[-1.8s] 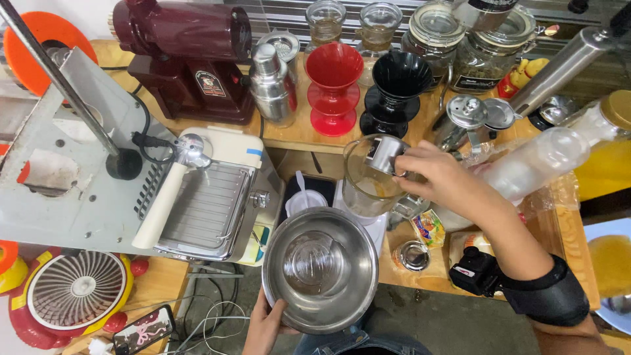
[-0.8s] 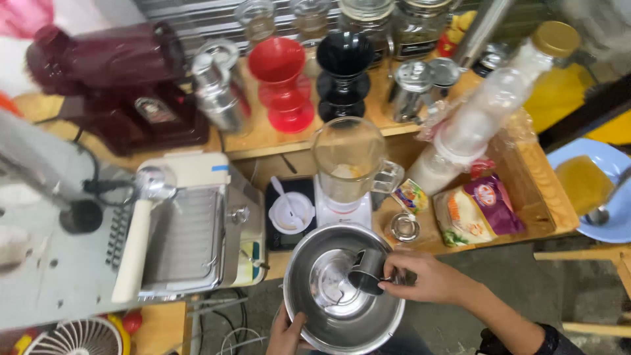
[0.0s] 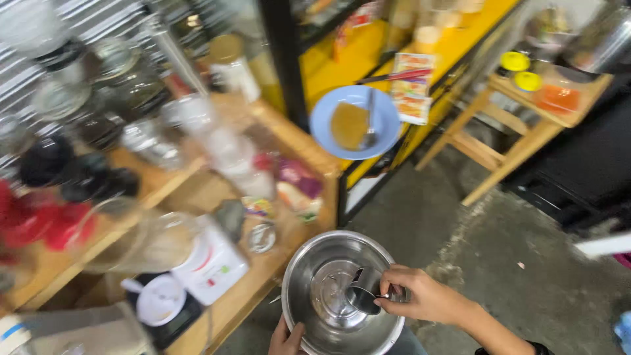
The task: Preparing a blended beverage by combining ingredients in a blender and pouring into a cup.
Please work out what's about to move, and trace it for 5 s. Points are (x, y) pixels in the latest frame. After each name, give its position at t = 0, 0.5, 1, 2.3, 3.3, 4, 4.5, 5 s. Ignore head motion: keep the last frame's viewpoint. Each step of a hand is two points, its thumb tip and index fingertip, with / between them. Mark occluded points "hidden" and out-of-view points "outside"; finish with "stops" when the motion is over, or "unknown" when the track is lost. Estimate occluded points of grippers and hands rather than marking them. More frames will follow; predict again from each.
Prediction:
stainless steel mixing bowl: (342, 293) (438, 269) (476, 234) (364, 86) (317, 63) stops
small steel measuring cup: (366, 290) (546, 267) (577, 215) (432, 21) (401, 28) (409, 49) (427, 107) (421, 195)
left hand: (302, 325)/(299, 302) (405, 279)/(400, 268) (443, 232)/(436, 221) (380, 93)/(382, 103) (338, 58)/(327, 75) (374, 69)/(344, 81) (432, 139)/(416, 142) (438, 239)/(419, 239)
right hand: (380, 306)/(387, 298) (550, 293)/(565, 292) (576, 247)/(591, 246) (448, 41)/(448, 34) (416, 30)/(414, 37) (417, 50)/(419, 51) (428, 99)/(431, 98) (423, 179)/(423, 179)

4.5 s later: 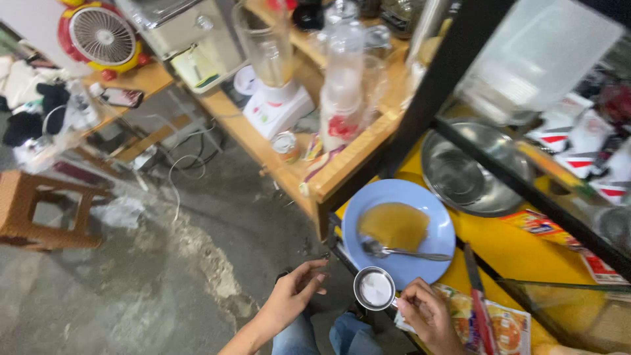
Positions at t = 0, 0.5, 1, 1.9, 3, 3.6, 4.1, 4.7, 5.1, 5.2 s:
small steel measuring cup: (375, 288) (268, 258) (199, 209) (254, 137) (278, 130) (290, 126) (286, 122) stops
round white blender lid: (246, 81) (246, 81) (246, 81) (246, 81) (246, 81) (246, 81) (246, 81) (246, 81) (260, 70) (259, 69)
left hand: (321, 279)/(327, 264) (221, 267)/(230, 254) (157, 228)/(166, 220) (204, 122)/(214, 120) (262, 126)/(276, 118) (267, 117)/(281, 109) (246, 92)/(242, 100) (239, 83)/(241, 77) (251, 90)/(252, 94) (250, 88)/(253, 91)
right hand: (400, 302)/(403, 307) (292, 272)/(294, 274) (221, 221)/(224, 222) (258, 158)/(260, 162) (277, 149)/(279, 151) (287, 144)/(286, 149) (257, 126)/(257, 137) (241, 73)/(253, 71) (250, 77)/(254, 84) (248, 76)/(251, 83)

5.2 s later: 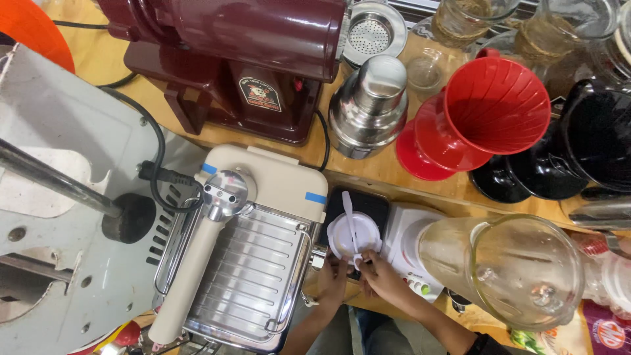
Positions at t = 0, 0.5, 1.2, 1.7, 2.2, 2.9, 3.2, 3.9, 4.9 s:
round white blender lid: (354, 237) (354, 256) (445, 301) outside outside outside (595, 336) (581, 324) (544, 348)
white plastic stirring stick: (352, 228) (360, 266) (543, 332) outside (610, 342) (594, 319) (581, 302) (570, 291) (574, 299)
left hand: (345, 259)/(343, 256) (347, 278)/(342, 273) (433, 353)/(410, 321) outside outside outside/(621, 343) outside/(568, 276) (562, 300)/(547, 248) outside/(568, 346)
right hand: (358, 263)/(358, 263) (383, 302)/(381, 305) outside outside outside outside outside (603, 347)/(577, 344) (620, 353)/(576, 347)

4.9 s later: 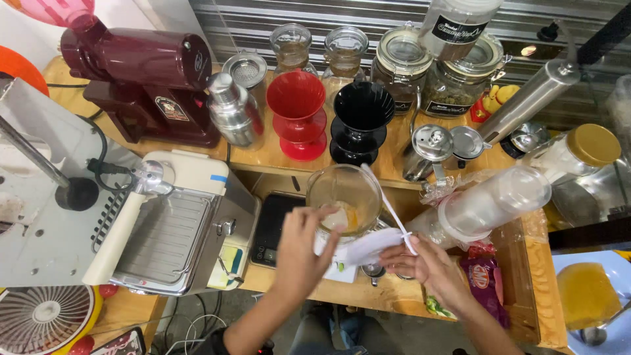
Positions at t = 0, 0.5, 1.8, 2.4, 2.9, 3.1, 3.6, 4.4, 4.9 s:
round white blender lid: (373, 246) (373, 246) (345, 196) (343, 183) (345, 184) (345, 184) (345, 184) (344, 197) (344, 197)
white plastic stirring stick: (388, 208) (388, 205) (401, 209) (397, 217) (399, 221) (401, 221) (397, 216) (391, 215) (370, 216)
left hand: (343, 233)/(329, 207) (357, 279)/(343, 245) (316, 205)/(306, 179) (375, 204)/(385, 176) (375, 201)/(388, 179) (377, 202)/(389, 178) (378, 203)/(390, 178) (384, 254)/(414, 243) (368, 252)/(382, 247)
right hand: (416, 236)/(398, 243) (410, 237)/(392, 242) (428, 235)/(415, 243) (418, 229)/(406, 239) (420, 228)/(409, 237) (420, 226)/(408, 236) (420, 228)/(410, 238) (425, 256)/(412, 259) (430, 272)/(406, 270)

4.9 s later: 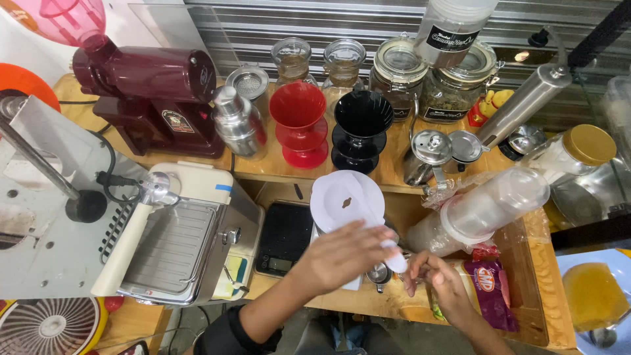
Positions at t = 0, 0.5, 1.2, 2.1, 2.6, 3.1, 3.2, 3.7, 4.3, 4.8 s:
white plastic stirring stick: (375, 222) (327, 207) (343, 193) stops
left hand: (374, 257)/(387, 251) (321, 215)/(306, 205) (344, 213)/(330, 165) (306, 226)/(295, 199) (303, 261)/(306, 242) (301, 270)/(306, 245) (301, 270)/(307, 244) (303, 272)/(306, 247) (322, 275)/(303, 244) (334, 272)/(305, 237)
right hand: (437, 275)/(413, 274) (442, 250)/(421, 258) (390, 259)/(395, 234) (385, 253)/(385, 237) (369, 261)/(371, 255) (371, 262)/(376, 267) (369, 260)/(374, 263) (368, 261)/(366, 257) (367, 262)/(372, 236) (383, 245)/(384, 215)

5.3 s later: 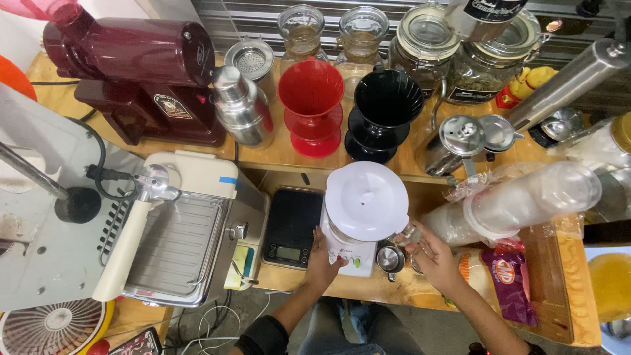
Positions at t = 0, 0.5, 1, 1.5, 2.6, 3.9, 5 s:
left hand: (347, 262)/(316, 228) (345, 261)/(316, 228) (346, 261)/(316, 228) (344, 263)/(316, 230) (344, 262)/(314, 231) (343, 263)/(313, 232) (372, 305)/(375, 286)
right hand: (410, 248)/(408, 222) (412, 251)/(408, 225) (411, 248)/(409, 223) (409, 251)/(405, 224) (410, 251)/(406, 233) (407, 255)/(411, 225) (439, 297)/(449, 265)

